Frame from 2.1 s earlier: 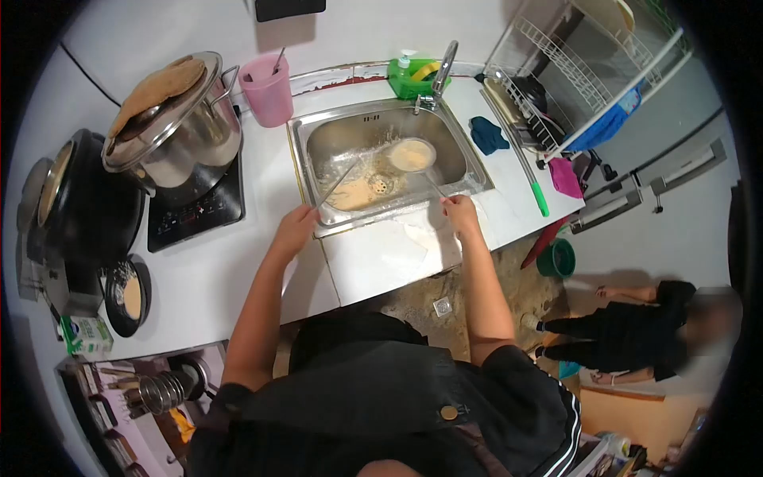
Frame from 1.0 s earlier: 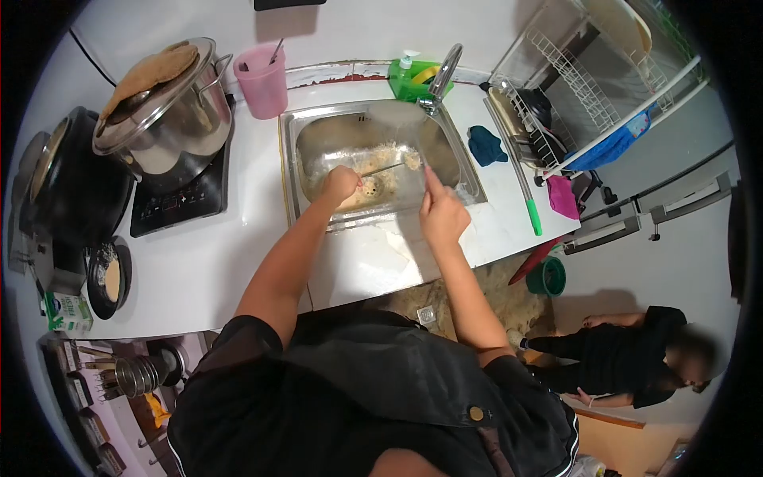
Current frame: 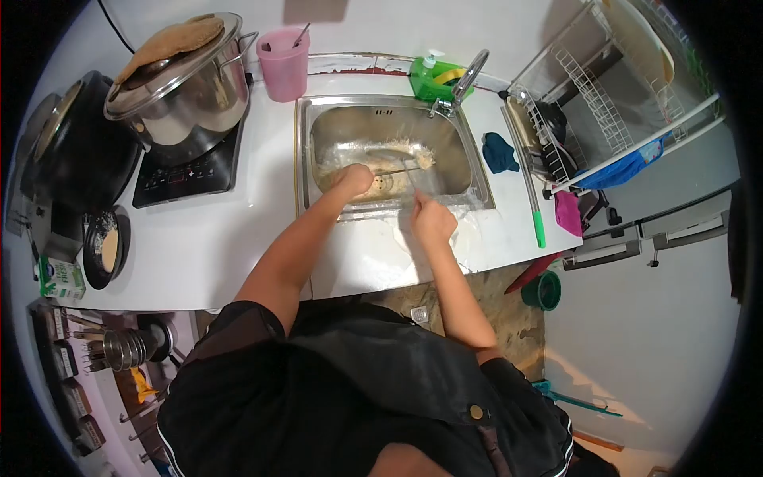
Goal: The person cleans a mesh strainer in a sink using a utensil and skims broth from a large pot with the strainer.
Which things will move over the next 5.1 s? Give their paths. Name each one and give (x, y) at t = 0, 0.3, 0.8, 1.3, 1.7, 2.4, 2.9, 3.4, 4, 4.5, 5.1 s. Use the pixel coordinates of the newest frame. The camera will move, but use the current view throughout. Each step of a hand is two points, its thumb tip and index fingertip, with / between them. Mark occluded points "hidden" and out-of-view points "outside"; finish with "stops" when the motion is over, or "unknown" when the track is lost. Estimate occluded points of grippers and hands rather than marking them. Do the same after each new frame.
long-handled mesh strainer: (393, 151) (429, 101) (413, 94) (401, 107) (387, 125) (370, 69) hidden hidden (46, 115) (43, 135) (42, 136)
thin metal stick utensil: (392, 172) (385, 174) (390, 175) (390, 176) (390, 163) (234, 208) (64, 281) (64, 277) (65, 238) stops
left hand: (375, 175)/(366, 178) (363, 177)/(356, 180) (365, 180)/(362, 184) (365, 180)/(362, 184) (365, 176)/(363, 178) (215, 252)/(224, 264) (72, 321)/(80, 328) (68, 315)/(74, 322) (61, 276)/(66, 283) stops
right hand: (420, 207)/(418, 193) (443, 194)/(445, 177) (435, 189)/(440, 172) (433, 189)/(435, 172) (417, 204)/(420, 193) (343, 212)/(357, 181) unknown

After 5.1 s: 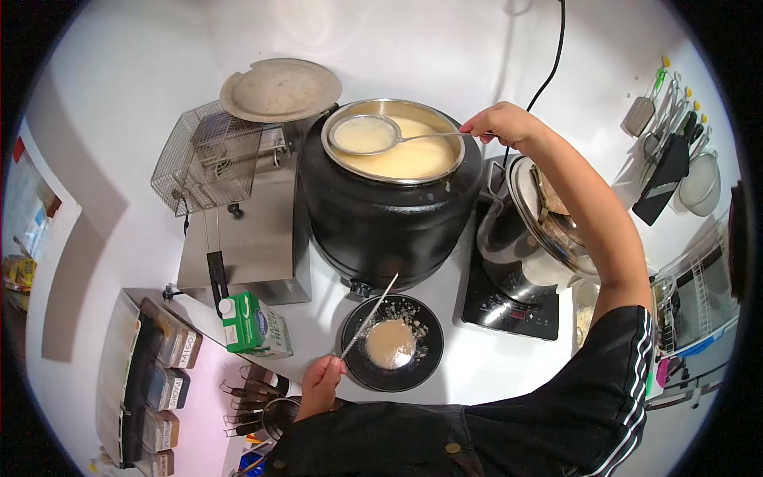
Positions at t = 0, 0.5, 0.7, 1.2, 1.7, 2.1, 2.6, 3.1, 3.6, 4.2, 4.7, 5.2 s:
long-handled mesh strainer: (365, 135) (403, 120) (397, 130) (366, 144) (380, 139) (375, 136) (366, 140) (378, 134) (390, 140) (410, 125) (423, 131) (432, 163)
thin metal stick utensil: (368, 317) (373, 318) (374, 319) (374, 319) (375, 319) (370, 318) (373, 319) (376, 320) (380, 322) (383, 335) (374, 375) (381, 388)
left hand: (335, 360)/(343, 373) (340, 359)/(347, 374) (341, 360)/(348, 375) (340, 361)/(347, 375) (341, 361)/(347, 375) (337, 361)/(344, 374) (340, 360)/(346, 373) (341, 362)/(347, 376) (343, 364)/(350, 378) (346, 378)/(352, 390) (349, 418)/(360, 425) (358, 429)/(368, 427)
right hand: (478, 132)/(467, 132) (500, 116)/(492, 116) (497, 124)/(491, 125) (468, 131)/(462, 133) (484, 132)/(476, 132) (467, 126)/(464, 127) (476, 137)/(465, 135) (493, 137)/(482, 135) (504, 138)/(494, 138) (520, 154)/(509, 149) (524, 162)/(521, 165) (519, 195)/(524, 205)

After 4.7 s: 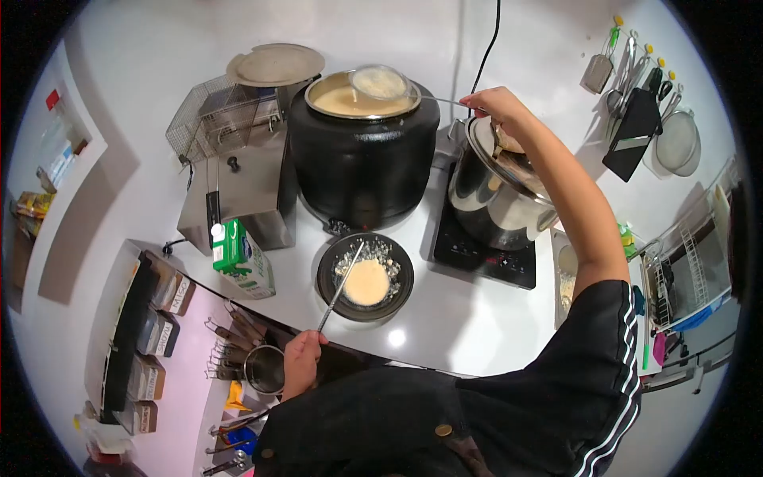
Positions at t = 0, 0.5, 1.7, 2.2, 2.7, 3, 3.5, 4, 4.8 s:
long-handled mesh strainer: (380, 82) (380, 97) (596, 280) (625, 278) (610, 293) (633, 271) (622, 287) (624, 282) (405, 47)
thin metal stick utensil: (340, 289) (346, 303) (552, 327) (596, 302) (594, 306) (590, 301) (598, 302) (543, 327) (311, 374)
left hand: (315, 332)/(326, 344) (324, 349)/(334, 350) (535, 358)/(534, 361) (588, 308)/(582, 308) (584, 309)/(579, 309) (578, 304)/(572, 306) (588, 304)/(579, 307) (577, 324)/(575, 327) (301, 416)/(314, 423)
right hand: (466, 100)/(466, 105) (458, 119)/(464, 127) (596, 351)/(590, 340) (627, 320)/(629, 310) (616, 325)/(613, 316) (633, 319)/(633, 307) (629, 323)/(630, 313) (623, 334)/(619, 325) (549, 125)/(542, 108)

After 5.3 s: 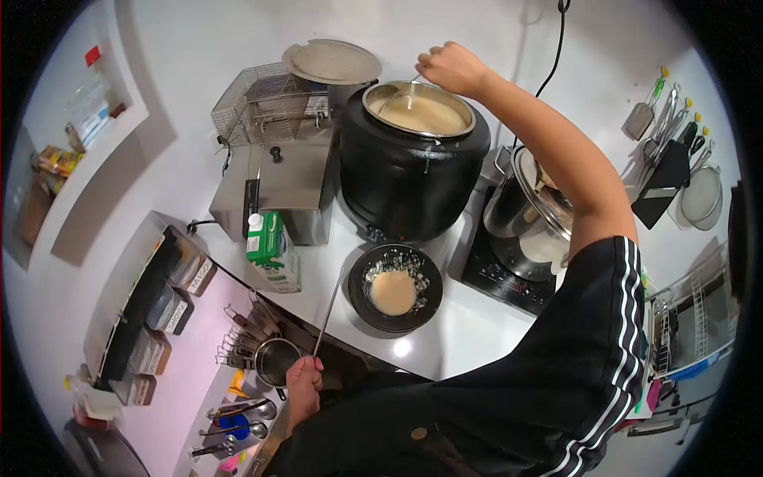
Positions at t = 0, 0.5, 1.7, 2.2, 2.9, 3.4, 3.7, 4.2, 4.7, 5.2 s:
long-handled mesh strainer: (384, 100) hidden hidden hidden (397, 109) (399, 103) (402, 104) stops
thin metal stick utensil: (328, 310) (344, 272) (357, 269) (369, 272) (366, 270) (366, 269) (360, 266) (353, 92) (371, 96) (380, 95)
left hand: (306, 355)/(317, 366) (309, 305)/(317, 319) (318, 301)/(325, 315) (327, 302)/(333, 317) (325, 302)/(332, 316) (324, 301)/(331, 316) (317, 301)/(324, 314) (316, 93)/(304, 100) (351, 86)/(343, 88) (358, 87)/(350, 91)
right hand: (433, 72)/(435, 69) (405, 91)/(399, 88) (431, 101)/(438, 105) (484, 109)/(490, 117) (487, 108)/(491, 116) (488, 111)/(493, 119) (493, 110)/(498, 117) stops

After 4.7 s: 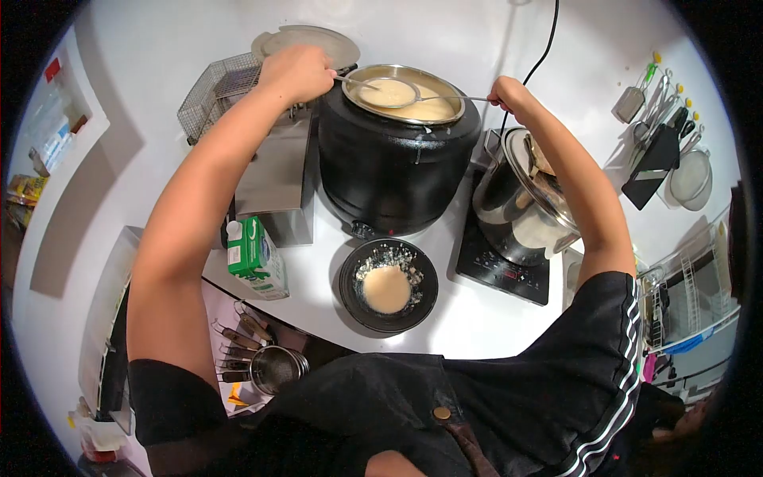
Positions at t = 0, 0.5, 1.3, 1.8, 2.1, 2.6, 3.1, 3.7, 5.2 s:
thin metal stick utensil: (354, 82) (363, 81) (361, 82) (357, 84) (352, 83) (364, 89) (374, 85) (375, 85) (362, 85)
left hand: (331, 72)/(322, 75) (339, 73)/(329, 78) (335, 75)/(325, 78) (328, 77)/(318, 82) (324, 77)/(314, 80) (334, 81)/(325, 84) (344, 77)/(335, 82) (344, 77)/(338, 80) (334, 79)/(323, 85)
right hand: (489, 94)/(493, 101) (491, 95)/(494, 103) (495, 99)/(501, 107) (498, 100)/(503, 107) (501, 102)/(508, 109) (501, 102)/(508, 107) (499, 97)/(502, 107) (500, 103)/(504, 112) (502, 105)/(509, 111)

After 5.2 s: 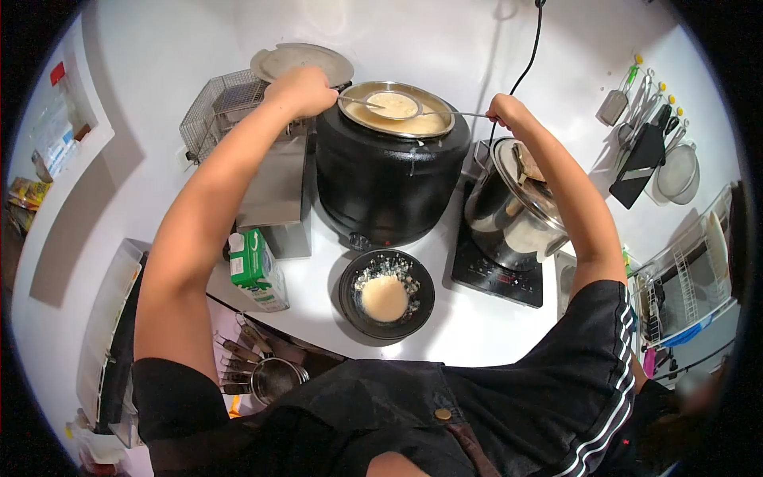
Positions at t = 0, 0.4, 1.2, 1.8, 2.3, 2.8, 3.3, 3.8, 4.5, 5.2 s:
thin metal stick utensil: (359, 101) (361, 101) (361, 102) (361, 100) (369, 99) (375, 103) (360, 102) (359, 95) (361, 102) (362, 89)

